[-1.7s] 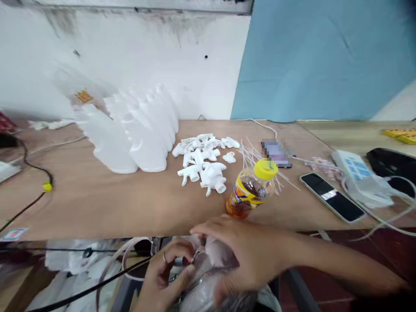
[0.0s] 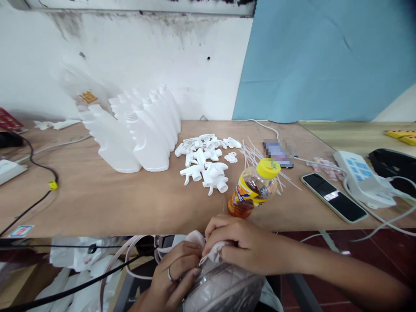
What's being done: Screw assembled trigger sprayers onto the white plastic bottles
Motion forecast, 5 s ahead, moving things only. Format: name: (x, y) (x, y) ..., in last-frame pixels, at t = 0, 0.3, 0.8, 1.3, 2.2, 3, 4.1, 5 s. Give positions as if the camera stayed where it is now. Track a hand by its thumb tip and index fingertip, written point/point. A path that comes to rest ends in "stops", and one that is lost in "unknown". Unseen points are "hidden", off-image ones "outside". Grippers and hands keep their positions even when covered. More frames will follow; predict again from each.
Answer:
pink quilted mini backpack: (221, 284) (224, 283) (217, 289) (223, 284) (209, 292) (215, 290) (223, 285) (221, 287)
small pink bow pouch: (218, 251) (219, 247) (222, 266) (223, 251) hidden hidden (236, 256) (256, 261)
left hand: (196, 270)/(205, 266) (198, 274)/(206, 274) stops
right hand: (221, 250)/(204, 262) (217, 242)/(209, 261) (207, 266)/(209, 264) (210, 258)/(211, 266) (203, 274)/(201, 283) (231, 278)/(228, 266) (225, 252)/(225, 251) (215, 246)/(216, 255)

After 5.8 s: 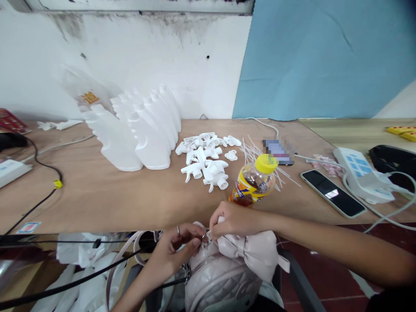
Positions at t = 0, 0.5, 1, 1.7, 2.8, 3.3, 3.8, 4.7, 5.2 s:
pink quilted mini backpack: (220, 279) (220, 279) (220, 278) (222, 280) (225, 272) (223, 270) (226, 273) (216, 278) (215, 280)
small pink bow pouch: (252, 251) (251, 253) (252, 255) (263, 257) (310, 290) hidden hidden (270, 294) (261, 286)
left hand: (200, 239)/(204, 238) (206, 240)/(204, 244) (198, 240)/(199, 246) (201, 255)/(207, 243) (199, 261)/(199, 241) (201, 270)/(201, 252) (203, 276)/(202, 255) (200, 247)/(203, 235) (197, 242)/(199, 238)
right hand: (213, 236)/(215, 243) (211, 237)/(215, 244) (211, 240)/(215, 245) (216, 239)/(217, 242) (260, 247)/(252, 233) (258, 248)/(249, 240) (263, 254)/(250, 236) (212, 254)/(213, 253) (206, 244)/(208, 254)

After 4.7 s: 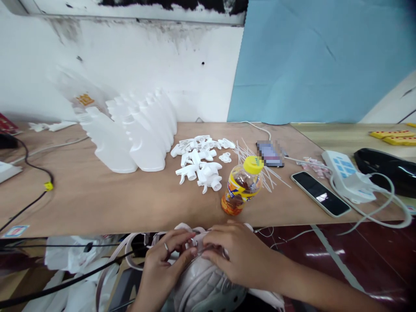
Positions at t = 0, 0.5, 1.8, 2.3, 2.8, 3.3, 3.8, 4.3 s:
small pink bow pouch: (260, 293) (252, 286) (246, 267) (247, 264) (246, 263) (246, 255) (267, 281) (252, 284)
left hand: (194, 248)/(196, 236) (190, 243)/(192, 240) (191, 242)/(179, 260) (190, 237)/(182, 248) (192, 246)/(197, 240) (192, 245)/(197, 240) (189, 247)/(194, 246) (189, 245)/(197, 244)
right hand: (204, 255)/(206, 255) (199, 245)/(201, 255) (201, 246)/(202, 249) (198, 246)/(199, 253) (201, 246)/(206, 256) (197, 246)/(200, 251) (225, 243)/(219, 248) (200, 249)/(213, 263)

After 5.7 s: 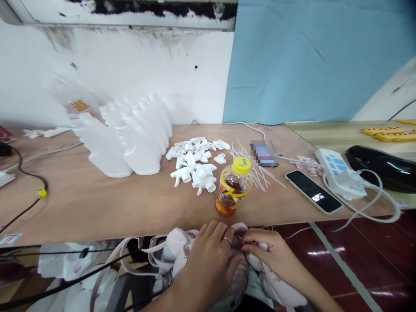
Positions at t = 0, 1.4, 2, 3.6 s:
pink quilted mini backpack: (211, 270) (197, 293) hidden hidden
small pink bow pouch: (278, 282) (268, 282) (246, 281) (238, 271)
left hand: (239, 255)/(238, 237) outside/(198, 297) unknown
right hand: (241, 244)/(241, 250) (257, 251)/(245, 255) (224, 253)/(219, 261) (253, 217)/(272, 237)

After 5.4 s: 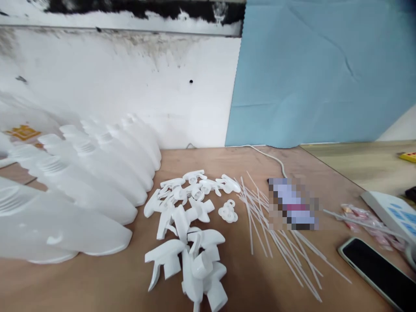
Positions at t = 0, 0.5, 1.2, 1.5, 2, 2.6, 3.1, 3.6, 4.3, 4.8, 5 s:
white trigger sprayer head: (195, 273) (195, 273) (198, 253) (192, 247) (181, 242) (172, 245) (177, 232) (185, 216) (199, 228) (198, 230) (197, 235)
small white gasket ring: hidden hidden hidden hidden hidden (233, 215) (226, 238) (226, 223) (199, 226) (207, 222) (206, 230)

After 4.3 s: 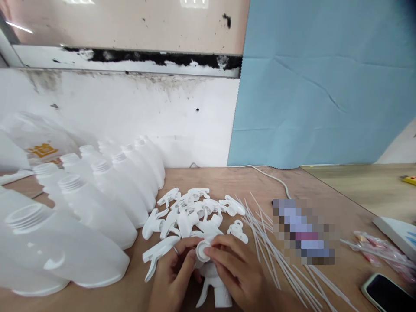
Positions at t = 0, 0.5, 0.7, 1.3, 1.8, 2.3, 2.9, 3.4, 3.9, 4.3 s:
white trigger sprayer head: (203, 255) (201, 257) (200, 263) (199, 267) (198, 273) stops
small white gasket ring: (204, 251) (212, 247) (211, 257) (209, 262) (208, 269) stops
left hand: (197, 247)/(203, 242) (199, 271)/(199, 244) (203, 280)/(201, 251) (201, 278)/(210, 263) (199, 281)/(213, 269) stops
right hand: (220, 259)/(206, 250) (217, 261)/(213, 249) (218, 266)/(211, 261) (218, 275)/(208, 269) (220, 281)/(207, 279) stops

